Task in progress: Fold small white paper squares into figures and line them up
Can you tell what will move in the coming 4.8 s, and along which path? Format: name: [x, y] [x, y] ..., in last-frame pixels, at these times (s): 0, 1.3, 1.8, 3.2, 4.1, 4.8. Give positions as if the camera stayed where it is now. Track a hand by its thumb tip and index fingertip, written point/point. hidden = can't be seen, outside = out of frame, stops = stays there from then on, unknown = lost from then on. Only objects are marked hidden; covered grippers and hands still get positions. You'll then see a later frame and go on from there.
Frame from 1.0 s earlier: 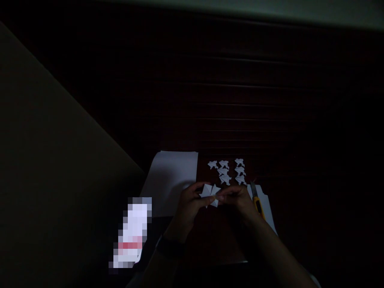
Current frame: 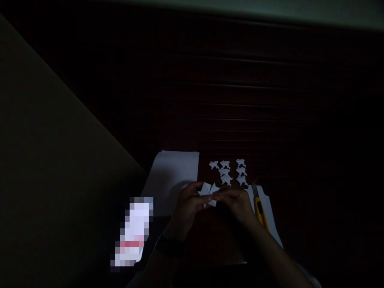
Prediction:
left hand: [212, 196]/[207, 185] [213, 193]/[212, 186] [216, 193]/[213, 187] [213, 191]/[209, 188] [214, 191]/[210, 186] [217, 190]/[217, 191]
right hand: [217, 196]/[215, 196] [218, 193]/[217, 192] [219, 193]/[216, 192] [219, 192]/[220, 188] [215, 194]/[216, 191] [222, 186]/[224, 189]

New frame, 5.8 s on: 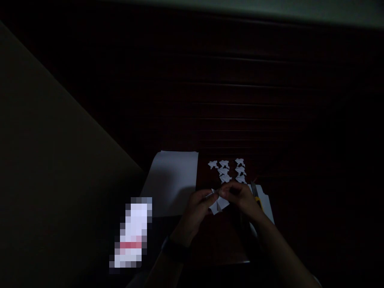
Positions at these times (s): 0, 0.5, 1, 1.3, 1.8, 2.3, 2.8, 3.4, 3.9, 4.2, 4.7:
left hand: [218, 194]/[220, 197] [218, 194]/[221, 197] [221, 198]/[223, 197] [222, 199]/[223, 198] [222, 199]/[225, 199] [217, 193]/[217, 190] [221, 197]/[219, 194] [221, 198]/[219, 198] [223, 200]/[216, 200] [216, 198]/[218, 200] [218, 202]/[221, 205]
right hand: [222, 193]/[220, 191] [224, 196]/[222, 192] [229, 201]/[226, 199] [230, 201]/[226, 199] [227, 198]/[225, 197] [224, 194]/[224, 193] [226, 192]/[226, 196] [224, 194]/[224, 196] [221, 198]/[222, 201] [221, 197]/[222, 200] [218, 205]/[219, 197]

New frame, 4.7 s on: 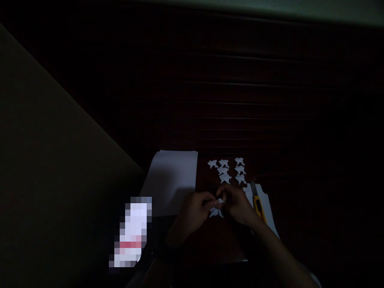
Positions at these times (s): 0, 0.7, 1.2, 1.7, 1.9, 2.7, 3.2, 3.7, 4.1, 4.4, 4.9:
white paper origami piece: [217, 208] [217, 212] [217, 212] [216, 201] [217, 194] [213, 191] [213, 193] [214, 187] [215, 193] [216, 192] [218, 189]
left hand: [217, 201]/[221, 204] [213, 203]/[216, 205] [218, 203]/[219, 204] [218, 199]/[218, 195] [219, 203]/[218, 194] [214, 188]/[209, 184] [216, 192]/[211, 183] [215, 190]/[211, 178] [213, 192]/[212, 192] [215, 194]/[215, 191] [212, 190]/[213, 191]
right hand: [218, 205]/[218, 196] [218, 210]/[215, 200] [219, 208]/[215, 198] [220, 202]/[220, 190] [223, 194]/[224, 180] [218, 193]/[222, 182] [218, 197]/[221, 182] [218, 191]/[219, 189] [218, 194]/[217, 189] stops

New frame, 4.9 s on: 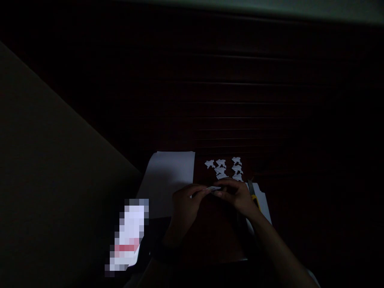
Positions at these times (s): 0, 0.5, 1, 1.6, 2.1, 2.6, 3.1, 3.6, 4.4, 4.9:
left hand: [208, 190]/[209, 191] [210, 192]/[211, 189] [211, 193]/[212, 186] [211, 195]/[210, 181] [208, 193]/[209, 188] [209, 196]/[210, 191] [211, 200]/[211, 196] [211, 201]/[210, 198] [212, 198]/[210, 197] [212, 198]/[208, 192]
right hand: [216, 194]/[215, 188] [217, 193]/[213, 187] [219, 191]/[216, 186] [219, 192]/[216, 187] [217, 193]/[215, 185] [217, 198]/[215, 191] [217, 201]/[216, 195] [216, 202]/[216, 196] [215, 197]/[216, 195] [216, 197]/[221, 192]

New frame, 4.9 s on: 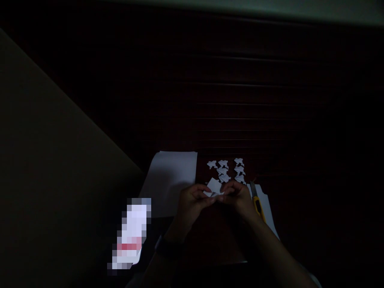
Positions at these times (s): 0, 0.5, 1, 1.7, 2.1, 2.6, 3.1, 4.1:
white paper origami piece: [214, 188] [216, 189] [213, 196] [216, 194] [214, 193] [213, 192] [212, 190] [215, 189]
left hand: [215, 199]/[210, 192] [218, 200]/[209, 186] [216, 195]/[215, 191] [219, 195]/[214, 188] [216, 192]/[208, 185] [214, 191]/[207, 185] [211, 189]/[210, 186] [216, 192]/[211, 183]
right hand: [219, 198]/[224, 193] [220, 197]/[229, 195] [216, 203]/[223, 190] [216, 204]/[219, 186] [213, 205]/[216, 181] [216, 200]/[219, 183] [220, 196]/[220, 188] [221, 191]/[225, 182]

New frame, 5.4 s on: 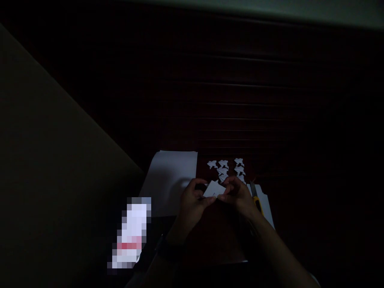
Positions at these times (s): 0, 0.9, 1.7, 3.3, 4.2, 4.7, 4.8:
white paper origami piece: [214, 190] [213, 185] [210, 187] [216, 187] [217, 186] [213, 180] [213, 183]
left hand: [215, 198]/[207, 184] [214, 193]/[213, 187] [212, 190]/[213, 193] unknown
right hand: [220, 197]/[226, 185] [220, 194]/[218, 189] [218, 195]/[219, 189] [222, 188]/[228, 182] [222, 191]/[227, 181] [221, 188]/[224, 181] [221, 188]/[223, 180]

